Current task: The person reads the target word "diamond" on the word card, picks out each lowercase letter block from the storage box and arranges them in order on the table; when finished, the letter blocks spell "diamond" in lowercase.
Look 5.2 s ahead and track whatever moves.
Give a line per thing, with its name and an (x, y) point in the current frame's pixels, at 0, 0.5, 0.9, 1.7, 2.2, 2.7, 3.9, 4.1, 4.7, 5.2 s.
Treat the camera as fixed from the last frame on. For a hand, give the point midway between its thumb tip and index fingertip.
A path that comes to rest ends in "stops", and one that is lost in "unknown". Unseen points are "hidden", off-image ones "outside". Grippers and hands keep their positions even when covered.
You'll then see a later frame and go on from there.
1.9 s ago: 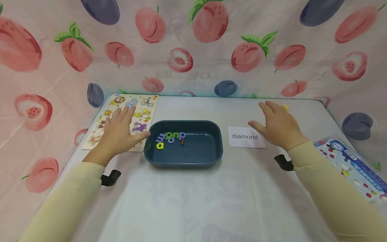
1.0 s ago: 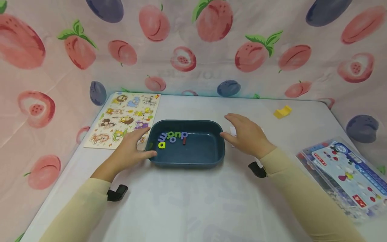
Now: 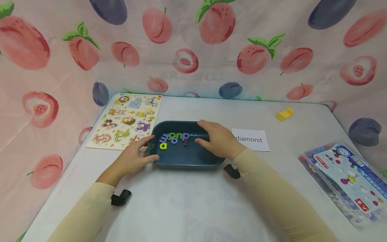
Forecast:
green letter d block: (172, 135) (172, 135) (172, 135) (172, 135) (172, 135) (172, 135) (170, 142) stops
right hand: (197, 132) (186, 133) (186, 128) (180, 128) (173, 134) (170, 137) (169, 142) stops

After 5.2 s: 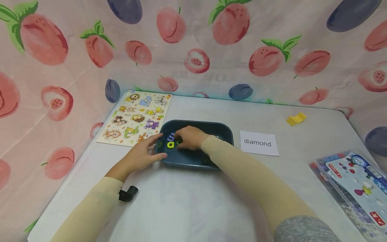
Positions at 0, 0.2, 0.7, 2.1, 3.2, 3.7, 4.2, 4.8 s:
green letter d block: (178, 143) (178, 143) (178, 143) (190, 129) (224, 129) (241, 136) (247, 143) (248, 148)
right hand: (176, 143) (177, 143) (177, 143) (189, 131) (223, 130) (240, 137) (247, 143) (248, 147)

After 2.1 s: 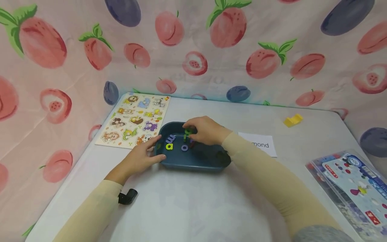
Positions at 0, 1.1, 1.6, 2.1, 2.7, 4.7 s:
green letter d block: (189, 131) (222, 131) (239, 138) (245, 144) (246, 149) (240, 154)
right hand: (187, 133) (221, 132) (238, 138) (245, 145) (246, 149) (242, 154)

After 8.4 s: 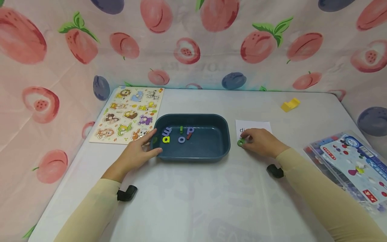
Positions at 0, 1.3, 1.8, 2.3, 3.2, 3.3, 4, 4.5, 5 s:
right hand: (243, 141) (227, 128) (204, 133) (194, 136) (191, 139) (191, 140) stops

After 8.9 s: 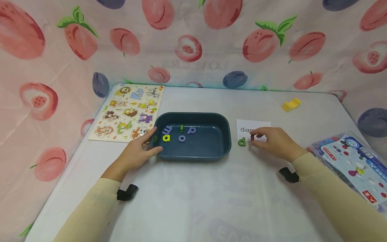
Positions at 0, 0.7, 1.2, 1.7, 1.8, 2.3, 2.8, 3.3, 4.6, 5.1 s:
right hand: (251, 139) (249, 141) (248, 141) (248, 142) (248, 142) (248, 141) (248, 141) (247, 142) (190, 124) (179, 124)

